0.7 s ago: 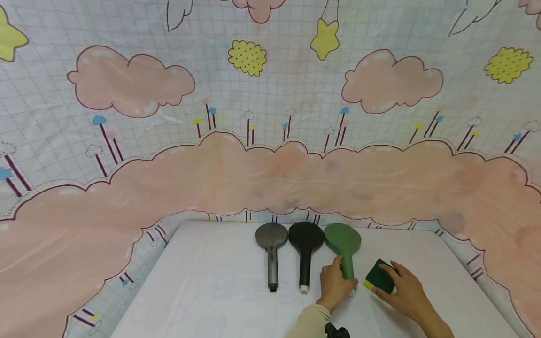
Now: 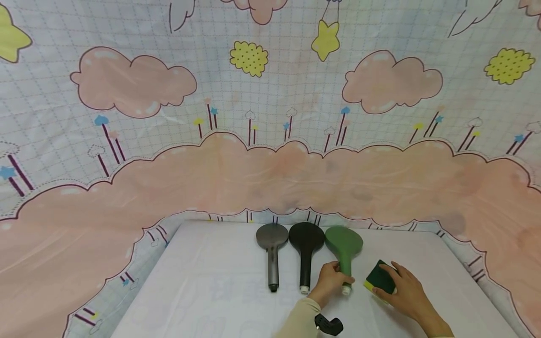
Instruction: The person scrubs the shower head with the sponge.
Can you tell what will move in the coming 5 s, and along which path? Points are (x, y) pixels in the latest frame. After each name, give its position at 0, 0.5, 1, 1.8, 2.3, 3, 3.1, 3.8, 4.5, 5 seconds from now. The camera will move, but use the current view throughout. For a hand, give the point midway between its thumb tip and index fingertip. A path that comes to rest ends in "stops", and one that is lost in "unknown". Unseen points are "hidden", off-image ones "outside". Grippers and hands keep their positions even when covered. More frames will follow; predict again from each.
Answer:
green shower head: (345, 253) (347, 252) (352, 248) (343, 239) (331, 232) (313, 225) (312, 224) (308, 220) (312, 218) (310, 223)
green and yellow sponge: (380, 278) (380, 278) (379, 277) (380, 273) (374, 260) (354, 242) (352, 241) (325, 241) (318, 245) (326, 240)
left hand: (345, 272) (344, 268) (346, 265) (335, 260) (320, 255) (302, 250) (300, 250) (295, 250) (297, 256) (294, 258)
right hand: (370, 278) (369, 278) (369, 279) (369, 273) (362, 261) (346, 247) (342, 245) (314, 247) (308, 251) (315, 246)

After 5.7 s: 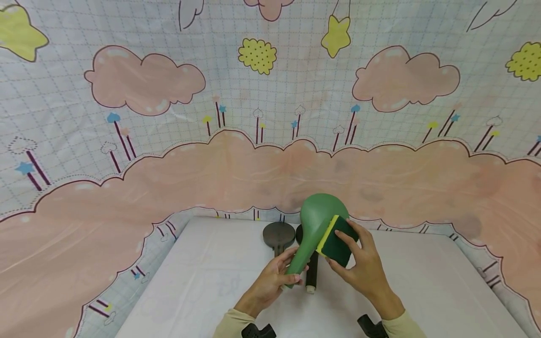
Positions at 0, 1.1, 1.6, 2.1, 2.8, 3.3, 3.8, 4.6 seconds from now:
left hand: (297, 261) (292, 258) (292, 252) (289, 251) (288, 251) (289, 252) (290, 253) (290, 257)
right hand: (325, 245) (334, 240) (330, 240) (326, 244) (329, 243) (328, 245) (336, 243) (338, 244)

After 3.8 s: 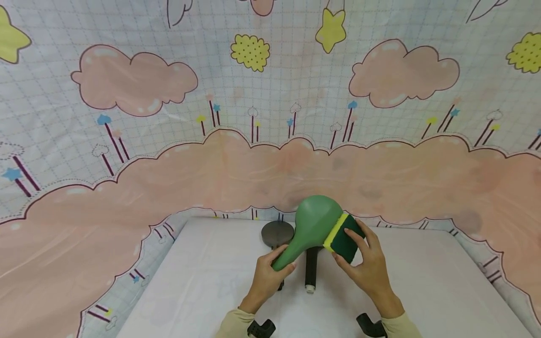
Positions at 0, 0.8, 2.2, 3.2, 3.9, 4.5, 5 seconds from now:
green shower head: (309, 228) (313, 233) (313, 241) (316, 245) (322, 251) (325, 253) (321, 257)
green and yellow sponge: (344, 237) (346, 238) (344, 241) (343, 241) (353, 237) (355, 236) (347, 240)
left hand: (288, 253) (288, 258) (288, 263) (290, 266) (295, 270) stops
right hand: (334, 242) (336, 243) (334, 247) (334, 246) (343, 242) (346, 241) (337, 245)

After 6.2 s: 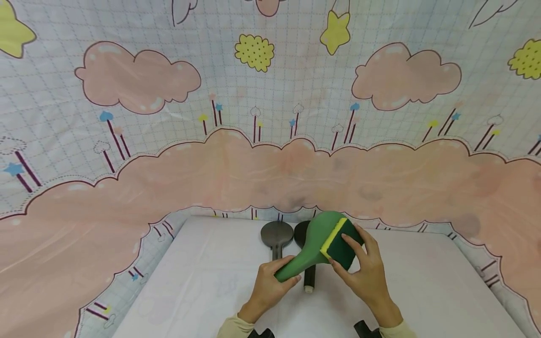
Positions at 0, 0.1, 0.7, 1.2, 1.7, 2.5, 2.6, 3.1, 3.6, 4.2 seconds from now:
green shower head: (316, 243) (314, 243) (309, 232) (309, 231) (310, 233) (313, 239) (314, 238) (314, 236) (311, 238) (308, 237)
green and yellow sponge: (341, 243) (336, 245) (340, 243) (344, 241) (338, 244) (352, 239) (353, 238) (346, 242) (334, 247) (319, 255)
left hand: (293, 266) (292, 265) (286, 258) (286, 257) (285, 257) (285, 261) (287, 261) (292, 261) stops
right hand: (330, 248) (325, 250) (328, 247) (333, 245) (331, 250) (344, 244) (344, 243) (336, 246) (322, 253) (308, 263)

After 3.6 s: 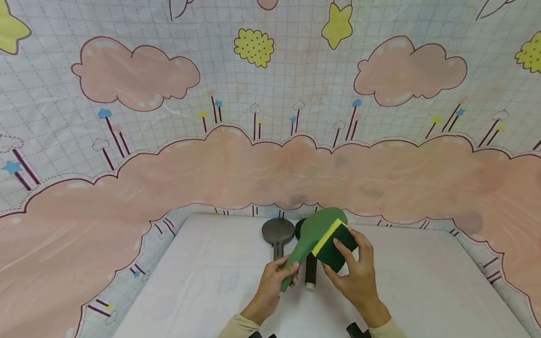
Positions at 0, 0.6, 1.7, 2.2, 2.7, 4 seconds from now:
green shower head: (312, 236) (309, 234) (306, 234) (311, 236) (307, 234) (303, 228)
green and yellow sponge: (335, 245) (320, 253) (319, 255) (332, 248) (321, 254) (310, 263)
right hand: (323, 251) (308, 260) (308, 263) (321, 255) (311, 261) (298, 271)

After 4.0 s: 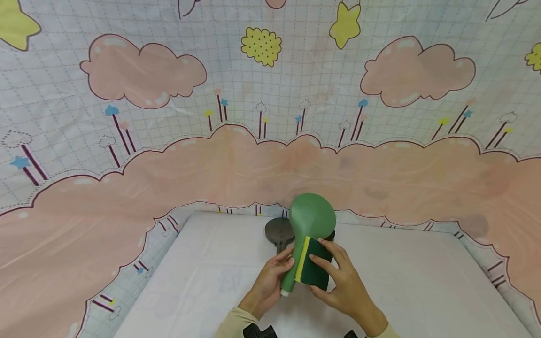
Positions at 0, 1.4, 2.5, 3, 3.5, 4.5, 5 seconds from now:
green and yellow sponge: (314, 263) (303, 270) (302, 272) (311, 265) (312, 264) (307, 269) (307, 269)
right hand: (302, 270) (292, 278) (291, 281) (300, 274) (299, 272) (296, 277) (295, 277)

